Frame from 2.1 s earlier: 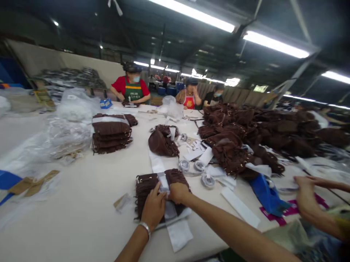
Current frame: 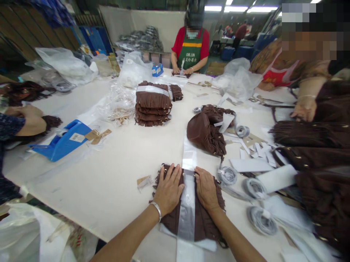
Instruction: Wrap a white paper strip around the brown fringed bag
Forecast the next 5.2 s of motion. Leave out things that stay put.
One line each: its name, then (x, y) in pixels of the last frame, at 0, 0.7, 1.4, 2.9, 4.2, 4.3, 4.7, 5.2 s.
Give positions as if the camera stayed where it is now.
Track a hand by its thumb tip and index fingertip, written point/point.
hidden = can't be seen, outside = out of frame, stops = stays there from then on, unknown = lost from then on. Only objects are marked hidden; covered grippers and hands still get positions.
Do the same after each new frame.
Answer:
brown fringed bag: (188, 204) (187, 198) (188, 206) (193, 213) (194, 208) (194, 210) (193, 207) (191, 207)
white paper strip: (188, 204) (186, 198) (186, 203) (190, 211) (191, 204) stops
left hand: (183, 184)/(183, 168) (162, 241)/(164, 243) (170, 225)/(175, 228) (180, 236)/(186, 232) (183, 225)/(179, 215) (183, 224)/(179, 215) (183, 225)/(180, 217) (183, 227)/(180, 218)
right hand: (197, 176)/(194, 169) (197, 179)/(201, 174) (200, 182)/(202, 179) (194, 255)/(192, 237) (228, 237)/(209, 225) (224, 239)/(208, 222) (228, 237)/(208, 224) (221, 237)/(220, 241)

